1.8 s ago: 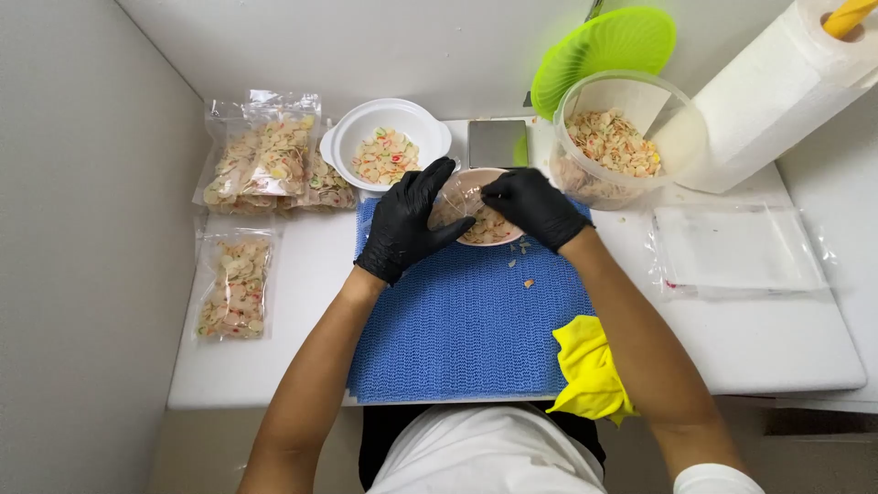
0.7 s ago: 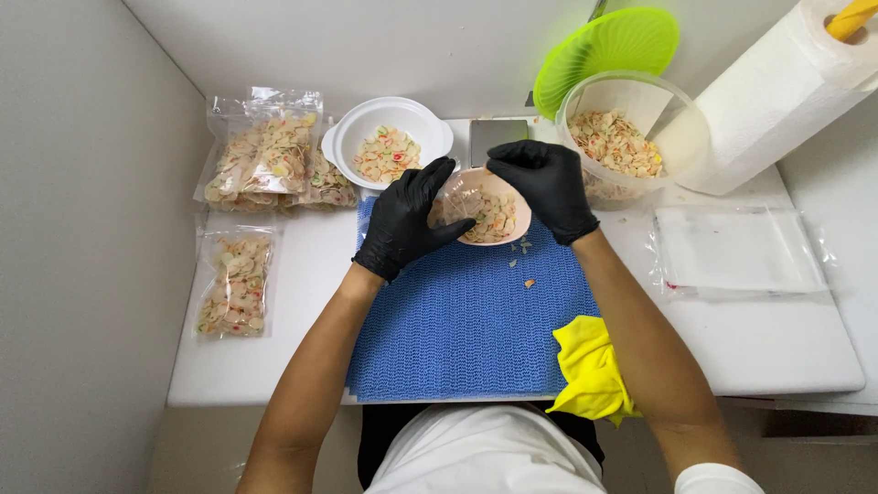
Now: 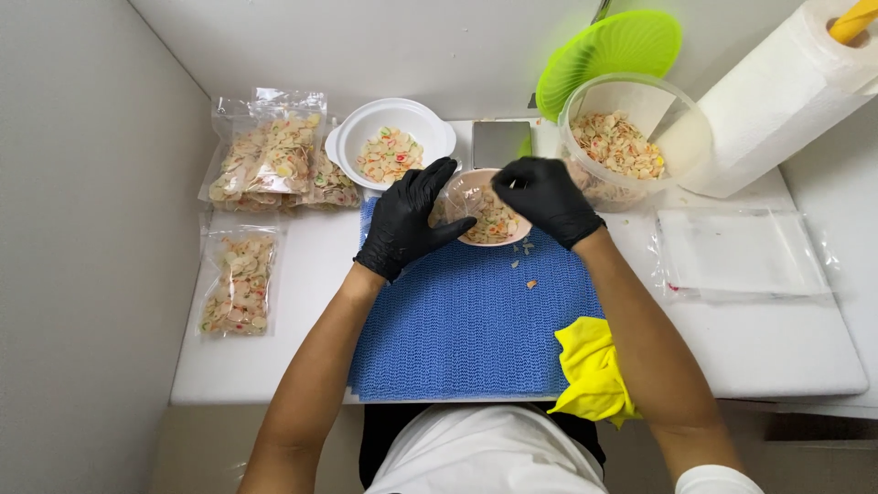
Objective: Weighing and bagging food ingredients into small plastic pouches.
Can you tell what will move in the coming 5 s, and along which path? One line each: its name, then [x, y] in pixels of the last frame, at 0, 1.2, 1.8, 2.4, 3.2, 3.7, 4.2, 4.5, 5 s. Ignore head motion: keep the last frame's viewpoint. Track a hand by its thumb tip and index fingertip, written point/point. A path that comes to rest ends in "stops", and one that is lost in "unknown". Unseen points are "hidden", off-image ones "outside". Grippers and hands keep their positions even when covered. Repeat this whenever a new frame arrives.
right hand: [491, 189]/[492, 183] [491, 195]/[490, 183] [488, 217]/[482, 211] [490, 178]/[491, 159] [486, 219]/[484, 209] [482, 205]/[484, 194] [487, 174]/[489, 153] [486, 222]/[482, 208] [486, 170]/[486, 166]

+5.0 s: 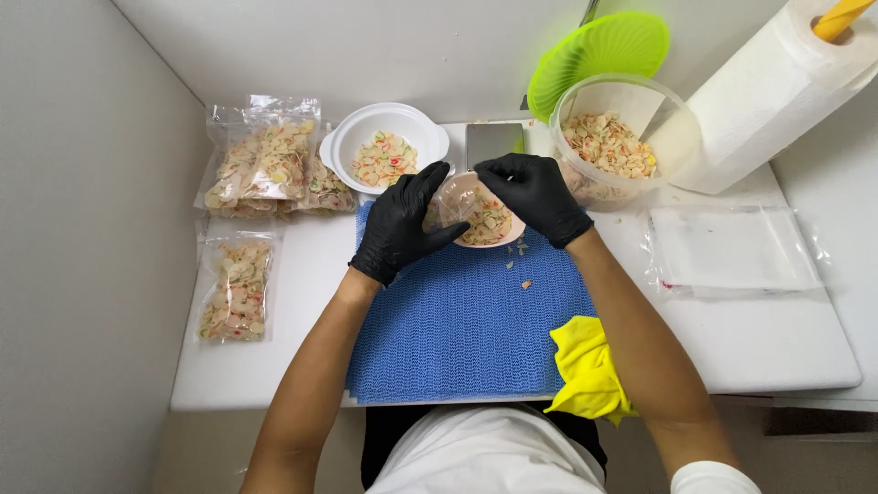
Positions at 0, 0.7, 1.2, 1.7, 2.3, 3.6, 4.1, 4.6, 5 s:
right hand: [477, 173]/[477, 169] [443, 230]/[464, 221] [478, 213]/[477, 208] [483, 233]/[479, 223] [480, 170]/[478, 162] [464, 227]/[466, 214] [478, 170]/[479, 160] [479, 215]/[476, 213] [474, 181]/[472, 172]

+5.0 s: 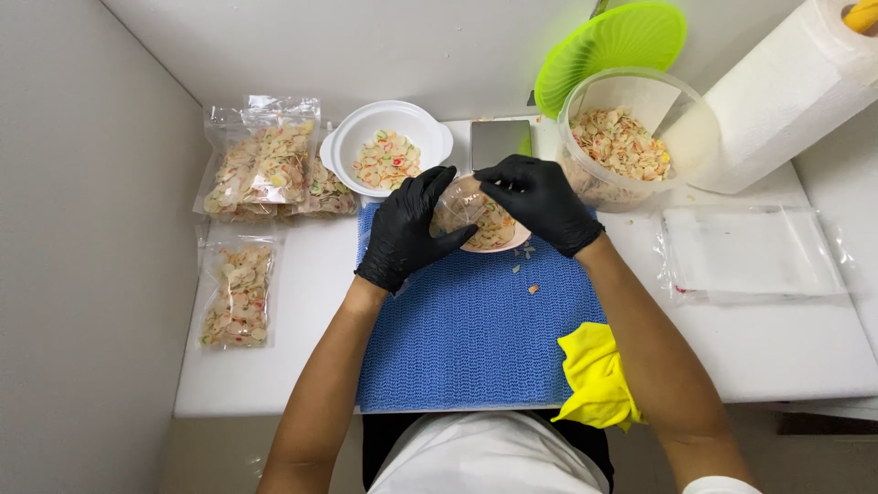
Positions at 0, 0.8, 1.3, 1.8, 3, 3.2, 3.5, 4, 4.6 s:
right hand: [478, 184]/[477, 175] [481, 173]/[486, 171] [474, 225]/[478, 222] [483, 174]/[485, 165] [483, 186]/[482, 177] [491, 241]/[485, 231] [499, 190]/[493, 177] [482, 226]/[482, 216] [488, 183]/[484, 174]

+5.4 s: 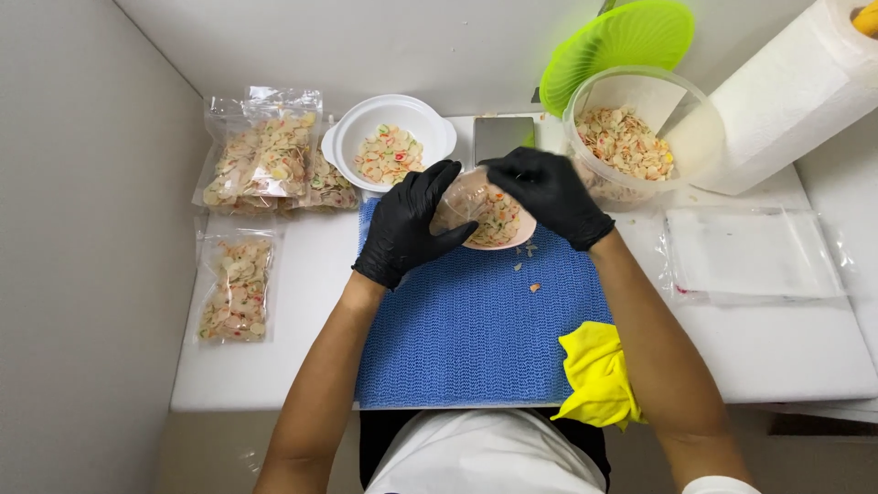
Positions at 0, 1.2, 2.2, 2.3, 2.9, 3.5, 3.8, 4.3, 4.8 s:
left hand: [474, 220]/[460, 164] [472, 220]/[460, 163] [473, 223]/[459, 164] [472, 223]/[460, 165] [471, 223]/[459, 164] [473, 226]/[460, 168] [473, 230]/[462, 169] stops
right hand: [485, 176]/[485, 171] [486, 207]/[482, 198] [471, 237]/[477, 225] [470, 232]/[477, 224] [478, 187]/[473, 177] [484, 209]/[483, 207] [486, 180]/[490, 166] [489, 212]/[480, 207] [493, 207]/[486, 202]

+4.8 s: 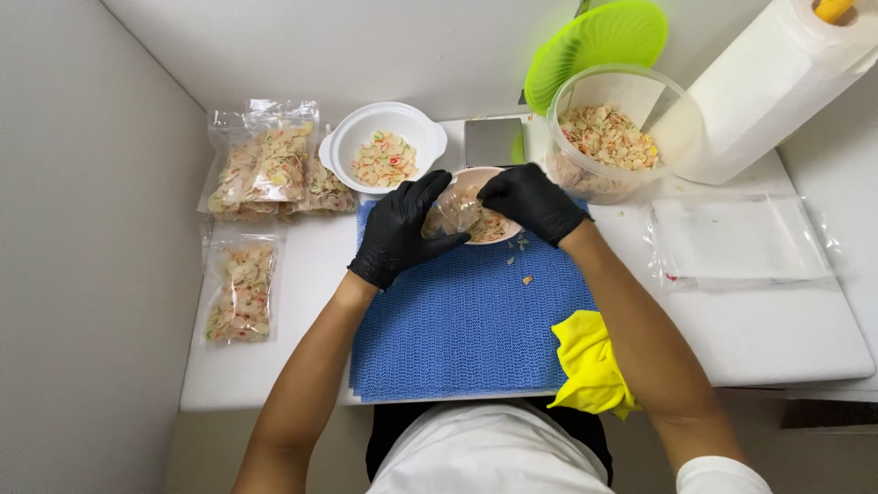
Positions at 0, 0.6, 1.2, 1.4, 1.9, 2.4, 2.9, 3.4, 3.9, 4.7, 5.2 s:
right hand: [483, 202]/[476, 197] [470, 217]/[469, 216] [478, 189]/[475, 182] [467, 228]/[469, 222] [476, 198]/[471, 189] [477, 209]/[472, 196] [468, 182]/[466, 170] [475, 217]/[471, 208] [471, 172]/[470, 165] [468, 174]/[466, 166] [477, 196]/[470, 188]

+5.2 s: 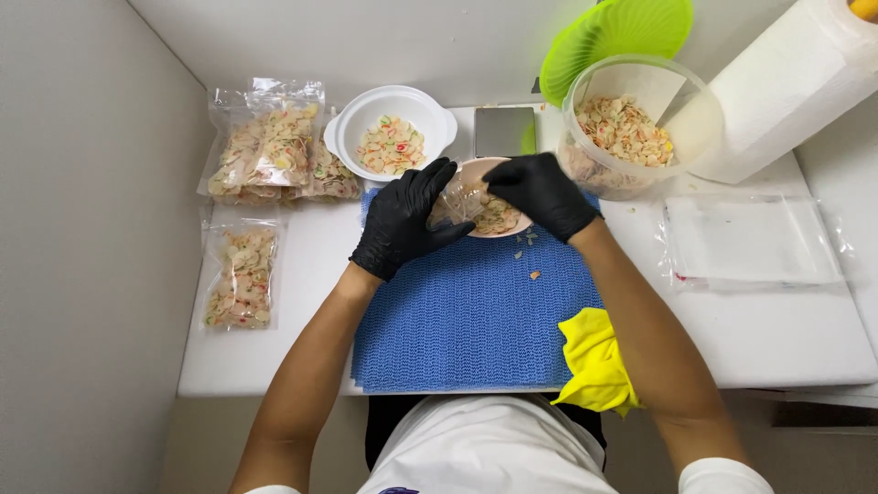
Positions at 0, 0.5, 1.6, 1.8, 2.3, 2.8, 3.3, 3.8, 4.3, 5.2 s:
right hand: [488, 187]/[481, 179] [477, 211]/[476, 204] [484, 163]/[483, 154] [487, 180]/[483, 164] [490, 193]/[489, 190] [493, 176]/[487, 169] [491, 192]/[490, 186] [487, 199]/[481, 185] [487, 172]/[486, 163] [490, 173]/[494, 172]

